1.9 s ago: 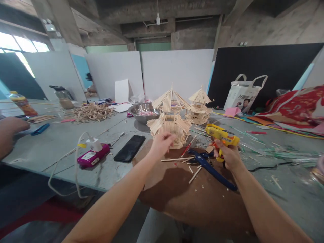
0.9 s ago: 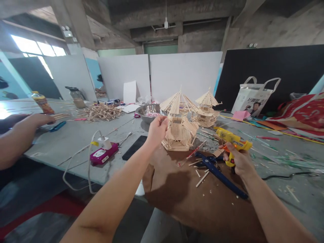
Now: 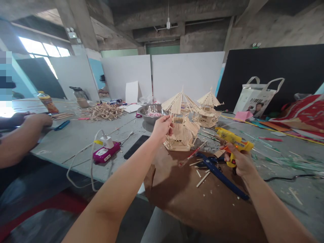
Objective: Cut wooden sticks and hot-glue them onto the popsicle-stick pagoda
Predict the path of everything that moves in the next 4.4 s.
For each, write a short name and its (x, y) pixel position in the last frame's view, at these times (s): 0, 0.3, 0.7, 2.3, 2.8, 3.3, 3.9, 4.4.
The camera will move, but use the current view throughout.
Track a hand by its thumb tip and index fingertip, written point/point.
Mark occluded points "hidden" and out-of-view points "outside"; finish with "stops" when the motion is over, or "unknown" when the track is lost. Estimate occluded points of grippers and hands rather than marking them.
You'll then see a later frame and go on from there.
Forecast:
yellow hot glue gun: (234, 140) (234, 141) (234, 140) (240, 140) (245, 150) (240, 151) (245, 154) (245, 154)
blue-handled cutter: (218, 171) (218, 171) (218, 171) (218, 171) (218, 171) (218, 171) (213, 158) (238, 136)
thin wooden stick: (169, 118) (169, 118) (170, 118) (173, 117) (196, 138) (194, 140) (191, 138) (191, 137)
left hand: (173, 117)/(174, 117) (173, 116)/(174, 117) (173, 115)/(174, 117) (172, 113)/(174, 118) (197, 141)/(198, 148) (193, 143)/(194, 151) (191, 141)/(192, 147) (190, 142)/(192, 146)
right hand: (228, 144)/(226, 145) (228, 145)/(227, 146) (228, 145)/(226, 145) (237, 140)/(235, 142) (246, 144)/(242, 148) (241, 143)/(245, 156) (219, 168)/(219, 164) (234, 150)/(232, 150)

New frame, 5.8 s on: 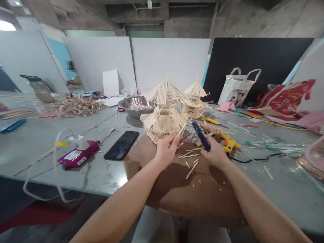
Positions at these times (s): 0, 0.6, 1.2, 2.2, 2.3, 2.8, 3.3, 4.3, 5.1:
blue-handled cutter: (201, 136) (195, 142) (192, 144) (192, 145) (192, 145) (191, 145) (191, 145) (208, 161) (209, 161)
thin wooden stick: (180, 133) (181, 133) (185, 136) (186, 137) (186, 137) (186, 136) (186, 136) (188, 148) (184, 141)
left hand: (179, 137)/(180, 144) (180, 138)/(180, 146) (182, 142)/(181, 150) (183, 142)/(182, 151) (183, 142)/(182, 150) (183, 142)/(183, 150) (183, 141)/(183, 149) (183, 154)/(184, 157) (181, 148)/(179, 151)
right hand: (203, 149)/(199, 138) (202, 154)/(196, 139) (201, 157)/(192, 141) (200, 157)/(192, 144) (200, 157)/(192, 144) (198, 155)/(194, 144) (197, 155)/(195, 150) (195, 158)/(205, 163) (197, 156)/(205, 165)

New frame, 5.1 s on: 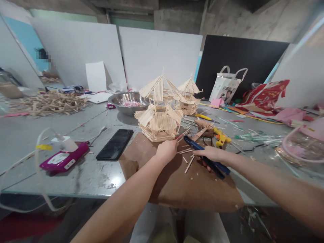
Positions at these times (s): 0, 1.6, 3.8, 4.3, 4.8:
yellow hot glue gun: (222, 138) (222, 138) (219, 136) (222, 132) (227, 126)
blue-handled cutter: (205, 155) (200, 162) stops
thin wooden stick: (180, 138) hidden (176, 152) stops
left hand: (178, 145)/(176, 147) (178, 145)/(180, 147) (154, 100)/(155, 105) (153, 98)/(152, 103) (154, 98)/(152, 103)

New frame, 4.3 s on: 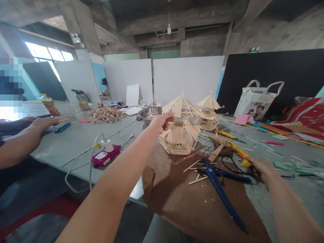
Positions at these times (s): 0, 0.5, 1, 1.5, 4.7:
yellow hot glue gun: (249, 152) (254, 146) (260, 139) (231, 143) (221, 151)
short cut piece of wooden stick: (171, 118) (171, 118) (170, 124) (193, 145) (192, 144)
left hand: (174, 113)/(172, 117) (174, 113)/(172, 117) (176, 124)/(175, 129) (195, 149)/(195, 151) (192, 147)/(191, 149)

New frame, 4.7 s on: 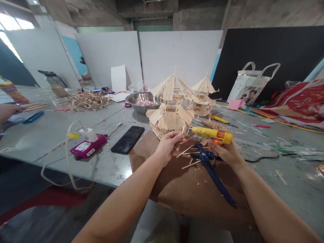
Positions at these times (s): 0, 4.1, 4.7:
short cut piece of wooden stick: (184, 130) (161, 101) (161, 101)
left hand: (184, 134)/(183, 136) (164, 98)/(161, 100) (164, 97)/(162, 99)

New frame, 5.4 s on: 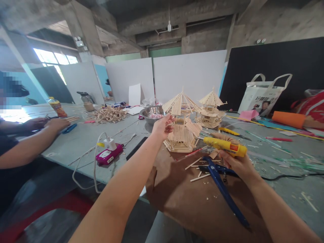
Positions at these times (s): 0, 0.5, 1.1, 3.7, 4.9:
yellow hot glue gun: (227, 146) (226, 147) (226, 147) (227, 145) (234, 141)
left hand: (170, 113)/(172, 118) (172, 113)/(174, 117) (172, 111)/(174, 117) (177, 133)/(180, 132) (187, 164)/(191, 166)
right hand: (219, 152)/(221, 155) (218, 153)/(221, 156) (218, 153)/(221, 156) (220, 152)/(221, 155) (227, 145)/(227, 150)

